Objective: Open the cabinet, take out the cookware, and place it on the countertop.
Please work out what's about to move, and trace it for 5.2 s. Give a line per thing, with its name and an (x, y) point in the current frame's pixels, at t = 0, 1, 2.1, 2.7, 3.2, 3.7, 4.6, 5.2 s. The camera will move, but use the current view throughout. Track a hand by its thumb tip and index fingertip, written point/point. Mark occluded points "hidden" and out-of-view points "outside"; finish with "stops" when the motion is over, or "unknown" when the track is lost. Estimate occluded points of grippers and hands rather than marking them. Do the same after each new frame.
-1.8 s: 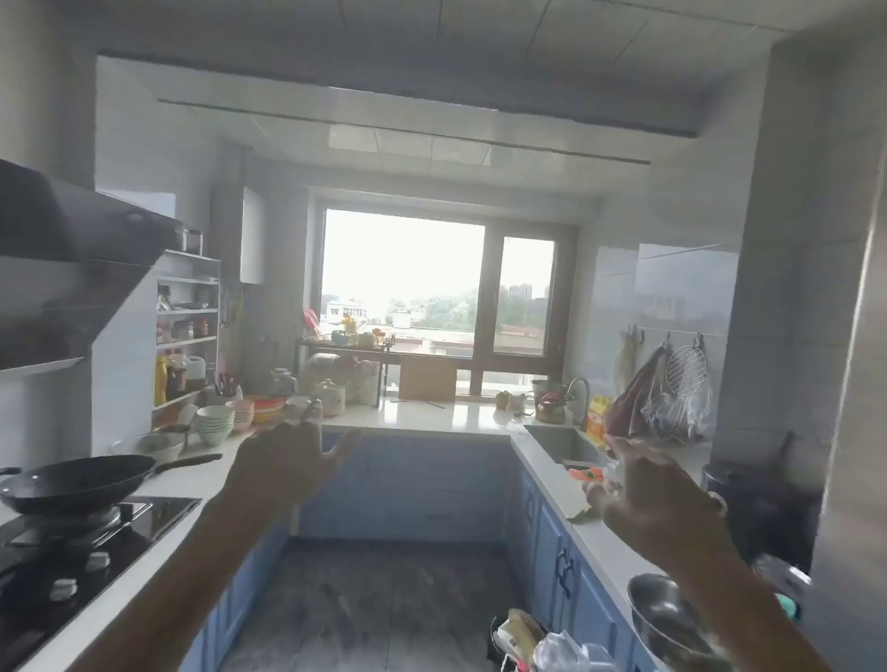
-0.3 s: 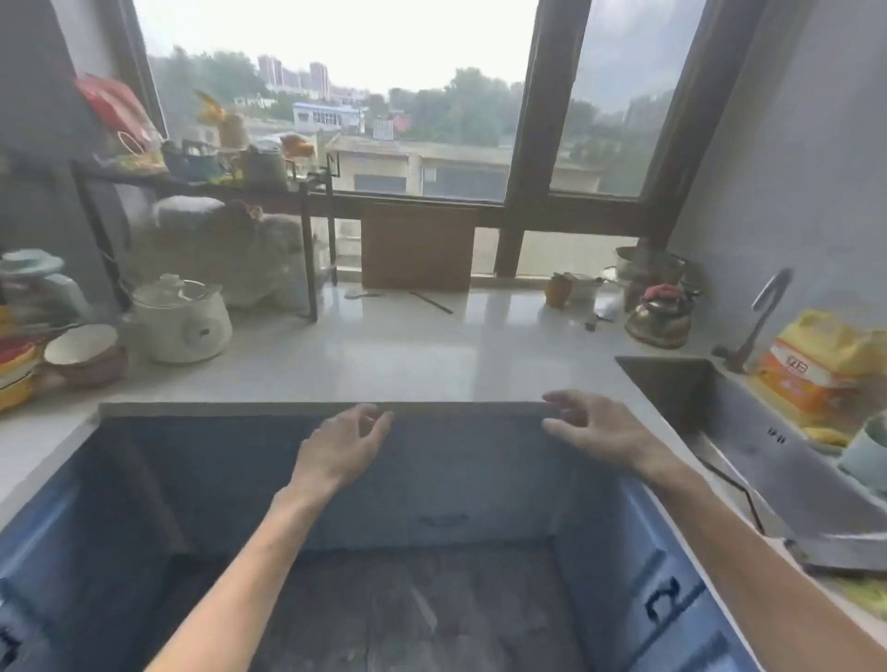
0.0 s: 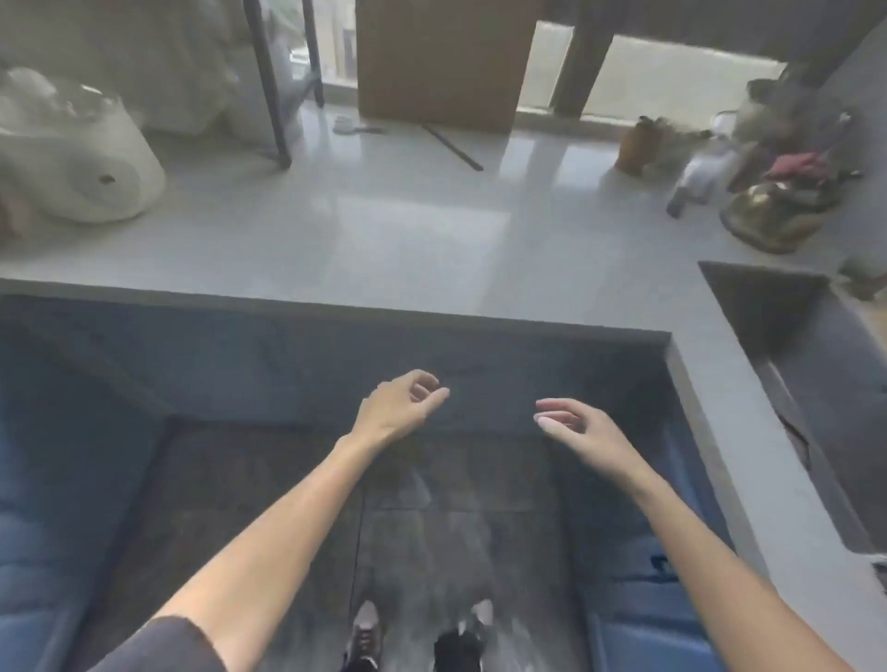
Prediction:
blue drawer with wire rack: (464, 360) (456, 367) (463, 489) (457, 525) (476, 529) stops
stainless steel two-handled pot: hidden hidden (532, 443) (532, 443) (532, 443) (532, 443) (519, 434) (514, 429)
left hand: (451, 390)/(443, 389) (453, 383)/(452, 385) (460, 520)/(459, 521) (458, 552)/(456, 552) outside/(490, 660) (515, 447)/(515, 444) (464, 425)/(464, 423) (453, 411)/(459, 399)
right hand: (537, 426)/(531, 412) (461, 385)/(459, 387) (466, 517)/(464, 518) (467, 552)/(466, 550) outside/(484, 653) (696, 516)/(702, 506) (585, 451)/(586, 437) (580, 455)/(579, 441)

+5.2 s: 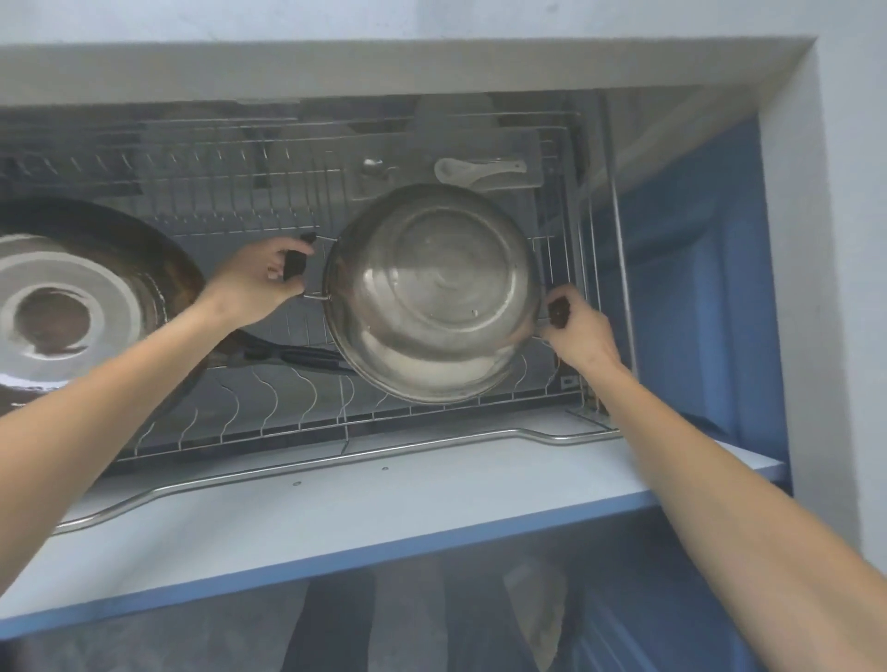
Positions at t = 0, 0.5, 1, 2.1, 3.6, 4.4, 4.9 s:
stainless steel two-handled pot: (434, 294) (443, 387) hidden outside stops
black frying pan: (69, 312) (69, 312) (69, 312) (69, 312) outside outside outside
left hand: (305, 284)/(317, 255) (70, 407)/(90, 280) unknown
right hand: (546, 328)/(547, 301) (758, 406)/(712, 348) unknown

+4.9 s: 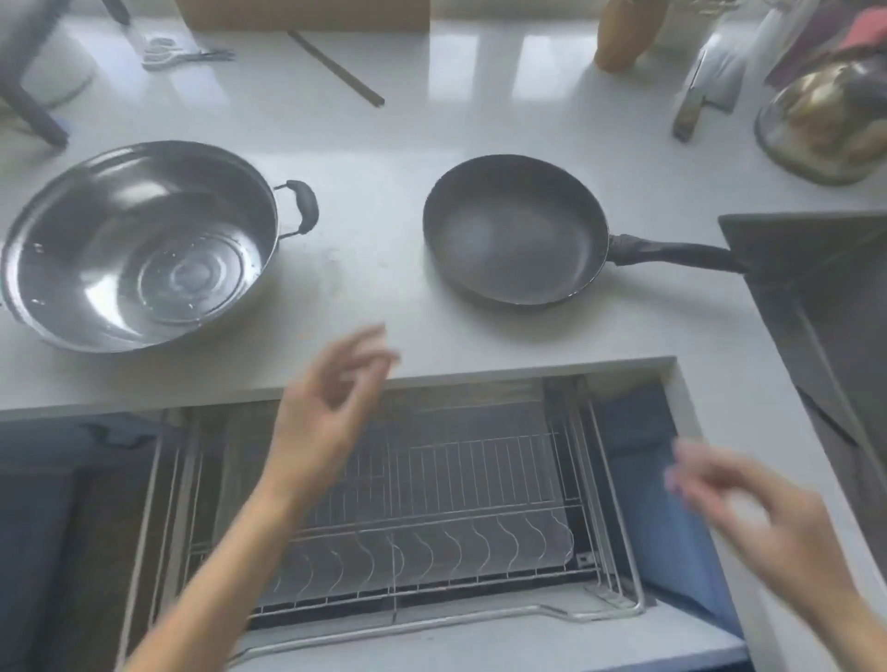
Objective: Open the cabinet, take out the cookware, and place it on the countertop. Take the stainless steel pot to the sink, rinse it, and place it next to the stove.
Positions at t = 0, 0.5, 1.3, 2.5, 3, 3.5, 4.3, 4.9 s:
blue drawer with wire rack: (402, 630) (402, 630) (391, 584) (385, 400) (395, 421) hidden hidden hidden
stainless steel two-handled pot: (141, 247) (141, 247) (141, 247) (141, 247) (141, 247) (141, 247) (151, 249) (801, 160)

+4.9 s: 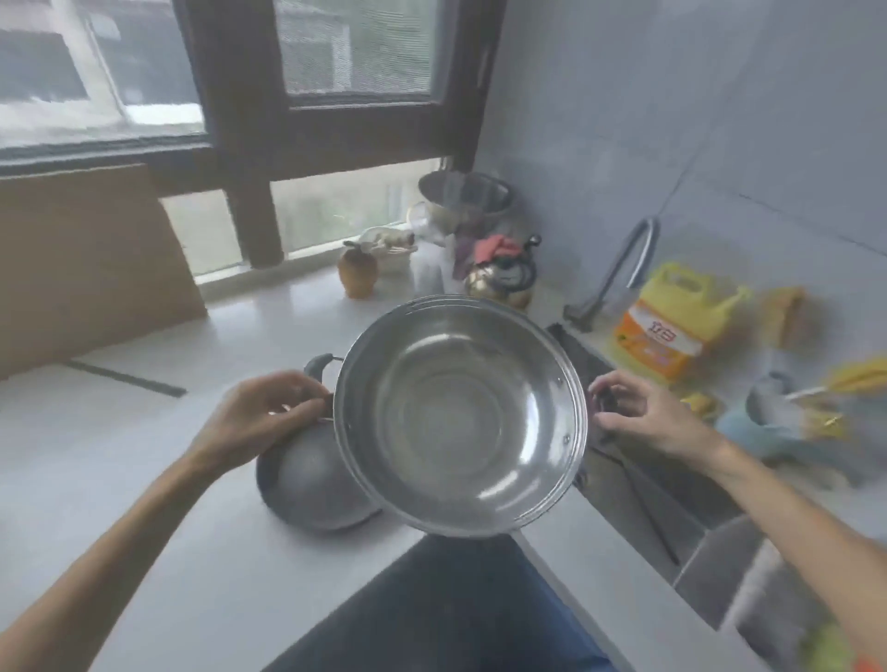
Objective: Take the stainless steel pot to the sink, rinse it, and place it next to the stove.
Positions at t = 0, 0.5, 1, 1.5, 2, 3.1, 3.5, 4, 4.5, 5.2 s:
stainless steel two-handled pot: (460, 414) (627, 409) (565, 440) (558, 443) (557, 447) (577, 434) (597, 400) (559, 409) (593, 396) (588, 406)
left hand: (329, 405)/(329, 403) (559, 361)/(565, 361) (516, 396)/(517, 399) (559, 359)/(552, 349) (578, 310)/(578, 316) (522, 385)/(527, 389) (525, 394)/(529, 388) (536, 345)/(538, 349) (530, 378)/(536, 377) (515, 396)/(519, 403)
right hand: (596, 426)/(589, 402) (710, 459)/(711, 437) (626, 478)/(623, 460) (615, 474)/(616, 457) (615, 477)/(615, 466) (634, 437)/(631, 442) (665, 415)/(664, 400) (611, 452)/(603, 440) (657, 432)/(655, 418) (654, 406)/(650, 392)

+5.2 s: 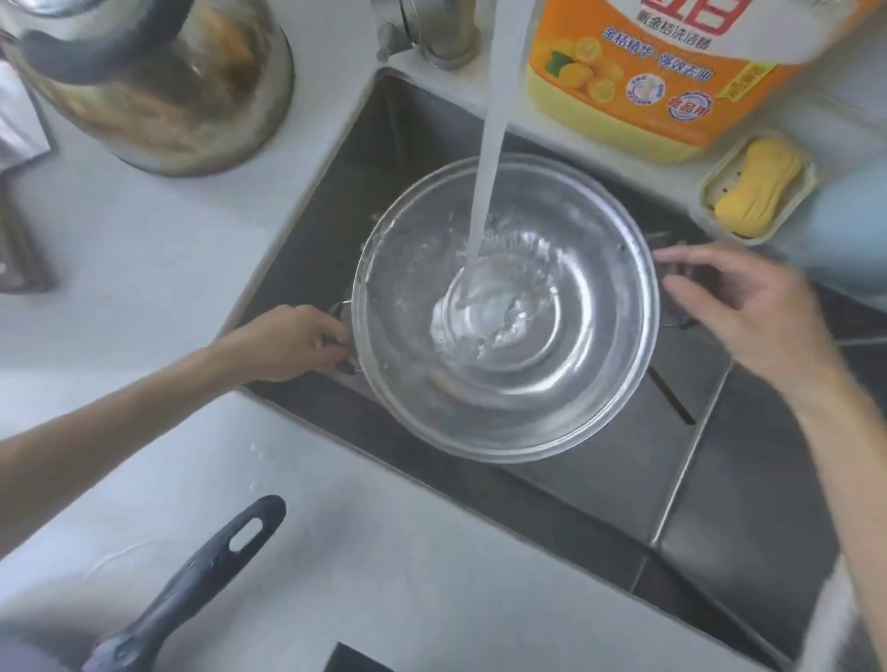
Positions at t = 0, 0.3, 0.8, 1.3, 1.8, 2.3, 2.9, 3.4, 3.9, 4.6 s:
stainless steel two-handled pot: (504, 308) (508, 272) (486, 337) (495, 271) (482, 350) (519, 263) (544, 287) (463, 320) (475, 303) (476, 314)
left hand: (345, 350)/(357, 365) (329, 282)/(353, 282) (313, 343)/(331, 355) (315, 270)/(342, 267) (323, 329)/(316, 279) (364, 310)/(342, 297) (370, 267)/(385, 258) (320, 232)/(330, 213) (322, 334)/(329, 329) (313, 261)/(337, 257)
right hand: (661, 280)/(651, 250) (649, 320)/(655, 307) (630, 295)/(608, 278) (624, 334)/(623, 318) (618, 325)/(614, 284) (661, 319)/(685, 295) (704, 305)/(726, 303) (581, 374)/(559, 356) (630, 259)/(606, 239) (574, 340)/(558, 343)

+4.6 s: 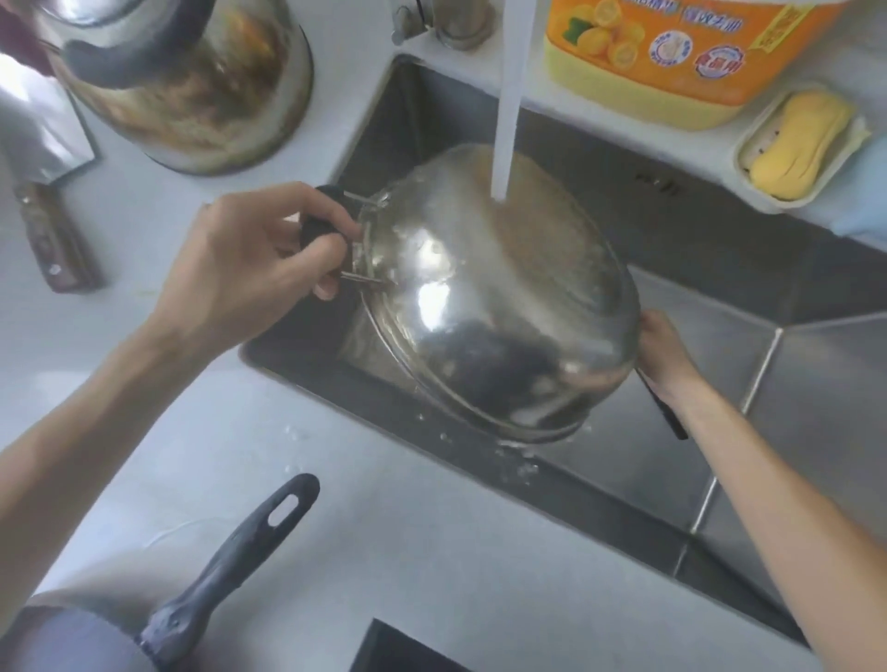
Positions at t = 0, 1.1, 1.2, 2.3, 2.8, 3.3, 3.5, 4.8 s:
stainless steel two-handled pot: (499, 294) (522, 299) (525, 304) (543, 316) (510, 317) (506, 326) (506, 326) (553, 295)
left hand: (336, 242)/(359, 237) (365, 291)/(381, 296) (375, 329)/(378, 336) (356, 290)/(400, 257) (378, 311)/(395, 286) (396, 275)/(405, 247) (396, 83)/(360, 22) (384, 304)/(396, 301)
right hand: (603, 320)/(585, 323) (650, 294)/(633, 286) (668, 261)/(649, 251) (682, 337)/(671, 298) (633, 345)/(625, 318) (620, 344)/(610, 325) (619, 342)/(614, 321) (704, 368)/(702, 356)

